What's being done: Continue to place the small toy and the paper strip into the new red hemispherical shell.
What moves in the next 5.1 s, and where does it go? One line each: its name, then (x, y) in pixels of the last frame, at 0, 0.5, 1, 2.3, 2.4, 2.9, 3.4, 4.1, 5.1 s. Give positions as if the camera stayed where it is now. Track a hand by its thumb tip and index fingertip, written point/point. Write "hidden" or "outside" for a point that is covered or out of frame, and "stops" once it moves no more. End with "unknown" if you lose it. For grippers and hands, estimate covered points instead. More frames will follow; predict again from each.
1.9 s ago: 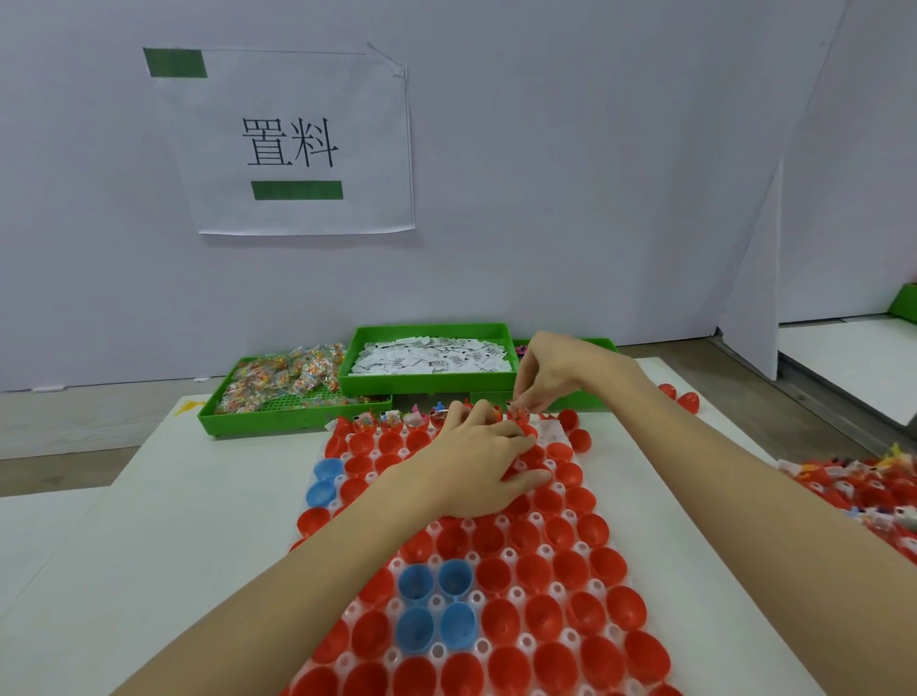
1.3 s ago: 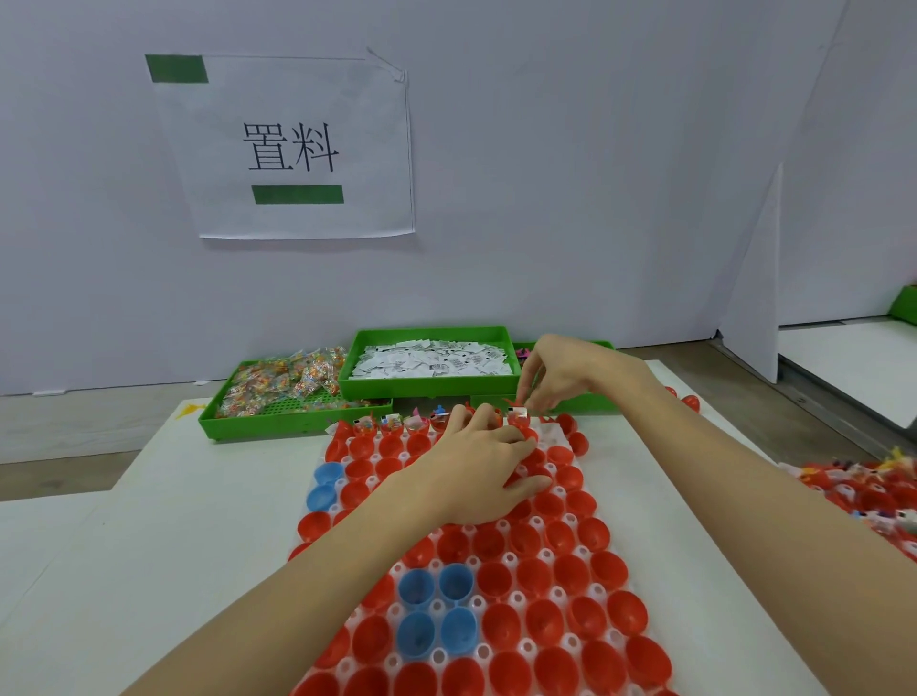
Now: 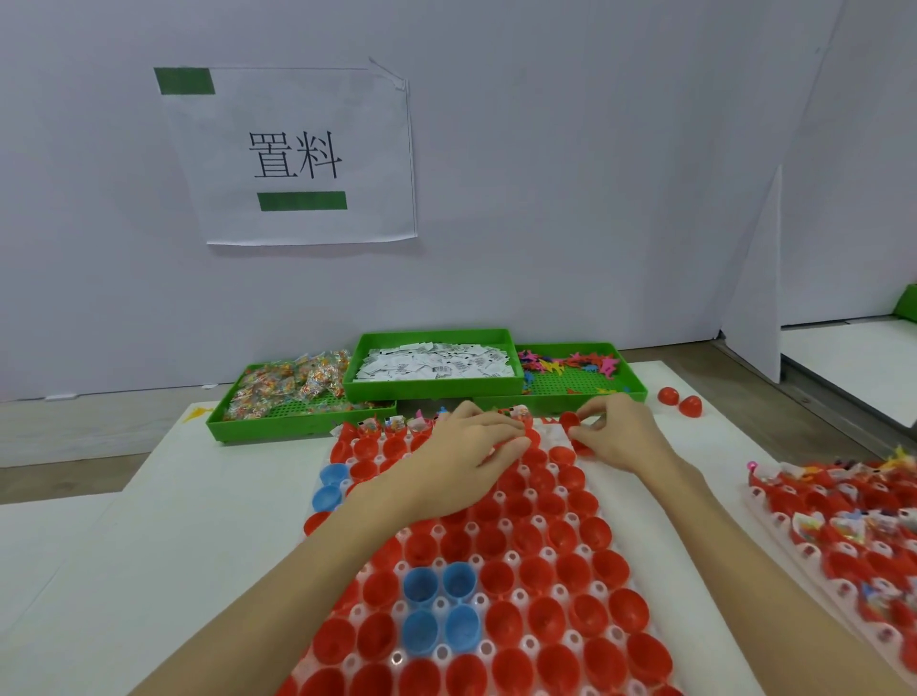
red hemispherical shell: (570, 420) (542, 406) (547, 413) stops
small clear packet of colorful pieces: hidden hidden hidden (337, 434) (336, 440) (323, 448) (323, 455) (332, 456) (385, 483)
folded white paper strip: hidden hidden hidden hidden hidden hidden hidden (483, 366) (438, 444)
left hand: (524, 440)/(529, 431) (356, 419)/(377, 425) (275, 405)/(273, 388) (331, 435)/(335, 434) (339, 446)/(343, 446) (320, 466)/(325, 460) (323, 467)/(328, 460) (335, 475)/(336, 469) (365, 490)/(371, 474)
right hand: (571, 425)/(577, 413) (540, 410)/(549, 401) (562, 385)/(554, 390) (534, 381)/(516, 376) (512, 370)/(496, 360) (486, 370)/(491, 366) (501, 356)/(479, 349) (483, 368)/(482, 368) (443, 443)/(444, 439)

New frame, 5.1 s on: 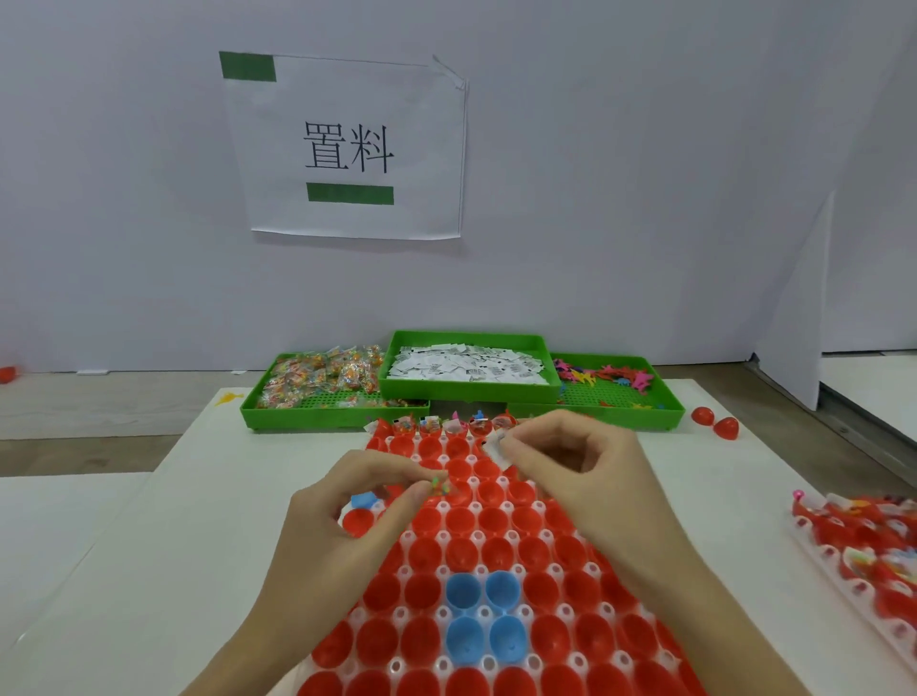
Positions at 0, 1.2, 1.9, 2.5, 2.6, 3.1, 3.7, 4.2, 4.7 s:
small clear packet of colorful pieces: (440, 485) (425, 493) (421, 489) (457, 515) (459, 514) (477, 488) (618, 416) (595, 416) (594, 428)
folded white paper strip: (496, 449) (432, 491) (428, 488) (461, 518) (458, 517) (542, 459) (608, 412) (587, 416) hidden
small yellow toy: hidden hidden (627, 378) (475, 484) (465, 502) (481, 474) (623, 403) (602, 402) (597, 421)
left hand: (419, 490)/(426, 474) (415, 493)/(422, 480) (411, 491)/(418, 478) (446, 517)/(455, 503) (446, 518)/(457, 502) (462, 499)/(473, 478) (610, 455)/(601, 451) (611, 470)/(602, 457) (608, 476)/(603, 452)
right hand: (501, 448)/(502, 445) (636, 399)/(643, 401) (634, 372)/(630, 377) (485, 484)/(487, 485) (473, 504)/(475, 501) (478, 495)/(473, 467) (622, 413)/(617, 403) (599, 410)/(596, 404) (592, 422)/(591, 419)

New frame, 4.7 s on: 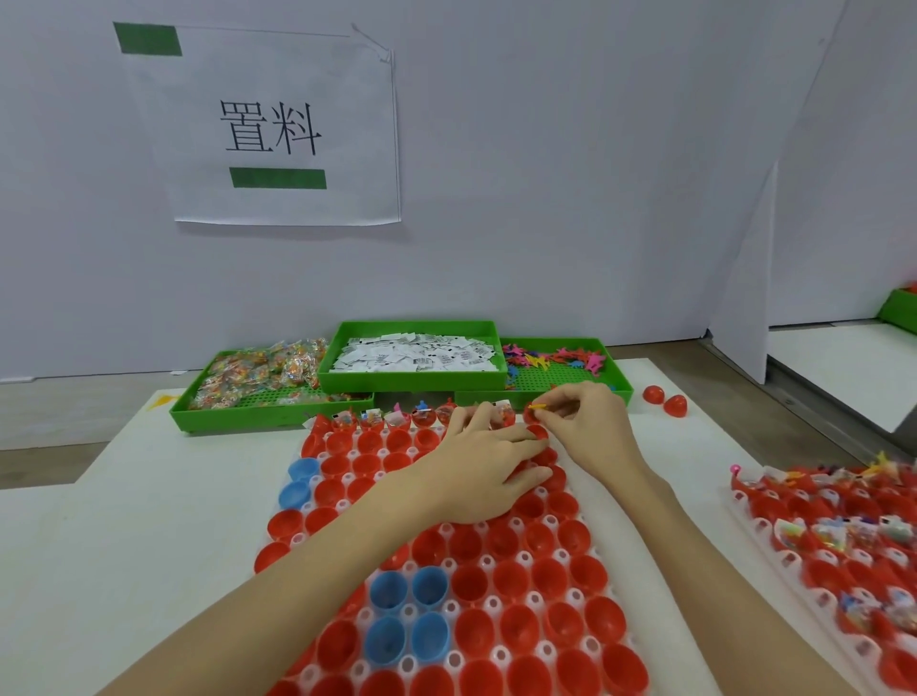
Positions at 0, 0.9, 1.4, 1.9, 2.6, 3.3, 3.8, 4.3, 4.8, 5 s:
small clear packet of colorful pieces: hidden hidden hidden hidden hidden (280, 392) (314, 466) (300, 458) (297, 460) (307, 467)
folded white paper strip: hidden hidden hidden hidden hidden hidden hidden (440, 357) (448, 338) (414, 380)
left hand: (547, 462)/(547, 437) (543, 461)/(541, 445) (544, 462)/(538, 448) (509, 446)/(519, 413) (282, 397)/(290, 403) (279, 396)/(270, 397) (301, 455)/(314, 443) (286, 449)/(297, 436) (289, 449)/(296, 434) (303, 459)/(303, 423)
right hand: (537, 407)/(536, 405) (537, 401)/(534, 401) (534, 409)/(531, 402) (556, 391)/(547, 378) (533, 388)/(514, 382) (532, 394)/(511, 392) (470, 353)/(457, 345) (438, 359)/(446, 360) (454, 339)/(453, 351) (423, 384)/(424, 375)

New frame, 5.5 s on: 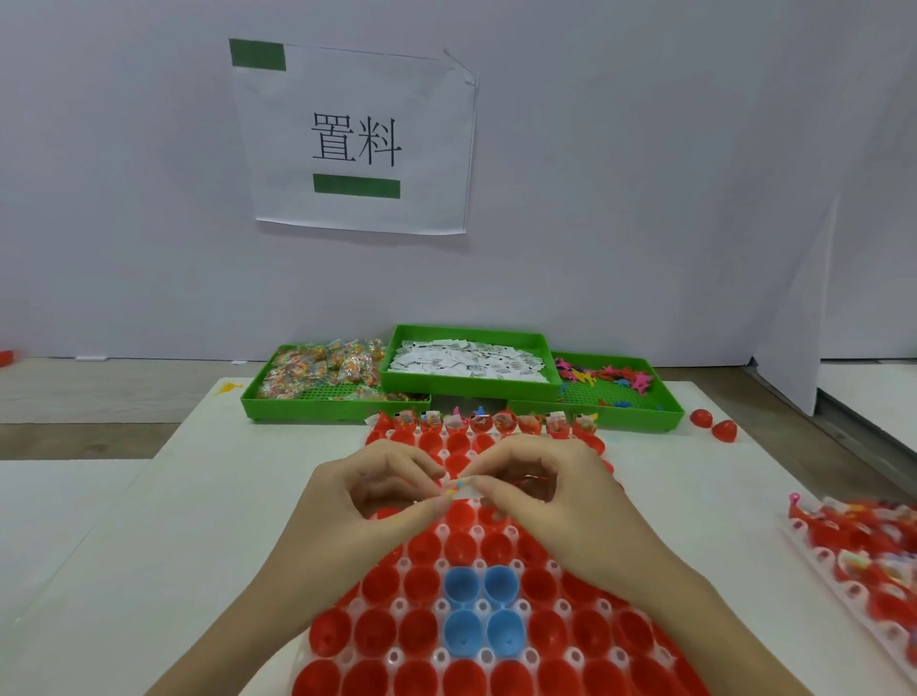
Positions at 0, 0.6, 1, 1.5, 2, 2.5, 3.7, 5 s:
small clear packet of colorful pieces: (451, 491) (456, 489) (443, 481) (436, 476) (446, 482) (454, 487) (377, 440) (367, 467)
folded white paper strip: (464, 488) (459, 485) (449, 477) (442, 473) (452, 479) (450, 481) (376, 436) (364, 464)
small blue toy: hidden hidden hidden hidden (528, 400) (454, 470) (389, 426) (370, 463)
left hand: (448, 503)/(440, 492) (456, 505)/(450, 462) (438, 488)/(437, 471) (431, 486)/(430, 470) (443, 492)/(440, 472) (451, 497)/(444, 476) (385, 482)/(379, 480) (382, 488)/(383, 480)
right hand: (477, 478)/(462, 479) (459, 494)/(450, 460) (614, 368)/(611, 372) (614, 400)/(626, 399) (530, 406)/(517, 402) (464, 472)/(460, 477) (380, 436)/(382, 426) (365, 463)/(370, 452)

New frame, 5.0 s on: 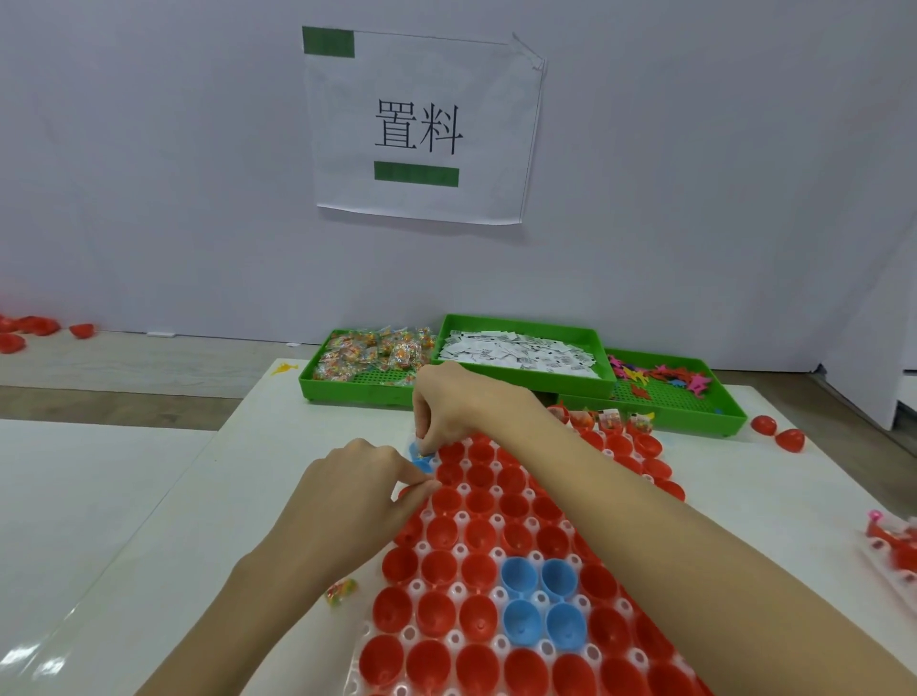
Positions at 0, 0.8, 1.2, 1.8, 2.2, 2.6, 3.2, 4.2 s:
small clear packet of colorful pieces: hidden hidden hidden hidden (396, 355) (419, 370) (459, 430) (457, 441)
left hand: (439, 474)/(438, 466) (427, 451)/(428, 465) (393, 423)/(394, 411) (400, 380)/(383, 381) (402, 370)/(392, 341) (412, 369)/(425, 361) (451, 434)/(452, 427) (452, 439)/(454, 433)
right hand: (420, 448)/(424, 437) (583, 406)/(561, 419) (613, 418)/(591, 433) (623, 415)/(603, 434) (629, 414)/(609, 431) (636, 413)/(616, 427) (599, 359)/(589, 350) (600, 356)/(597, 358)

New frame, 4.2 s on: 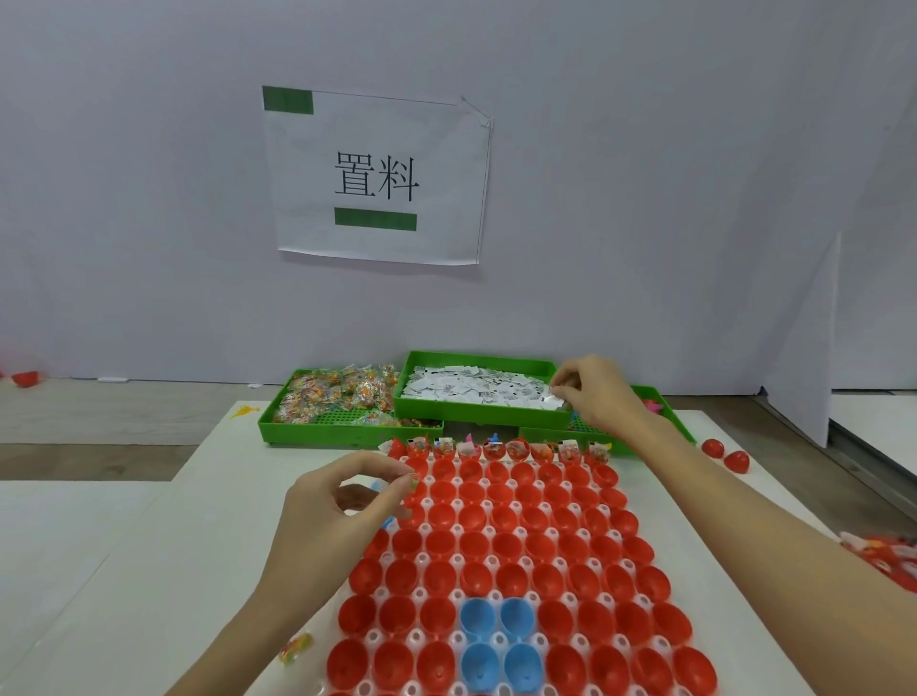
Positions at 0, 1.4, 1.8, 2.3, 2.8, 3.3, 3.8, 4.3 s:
small clear packet of colorful pieces: (413, 482) (449, 485) (456, 498) (458, 506) (440, 498) (440, 495) (443, 501) (456, 514)
folded white paper strip: (553, 397) (483, 474) (462, 504) (464, 508) (445, 500) (444, 498) (448, 504) (460, 517)
small pink toy: (652, 406) (652, 406) (652, 406) (652, 406) (652, 406) (648, 407) (643, 409) (483, 498)
left hand: (408, 481)/(410, 475) (444, 499)/(443, 487) (452, 504)/(445, 489) (457, 509)/(450, 496) (441, 502)/(434, 490) (441, 502)/(433, 491) (443, 506)/(436, 497) (456, 516)/(449, 503)
right hand: (556, 389)/(554, 391) (488, 480)/(489, 477) (474, 504)/(461, 496) (511, 467)/(496, 462) (661, 416)/(643, 400) (664, 422)/(656, 418) (637, 413)/(639, 409) (485, 494)/(478, 481)

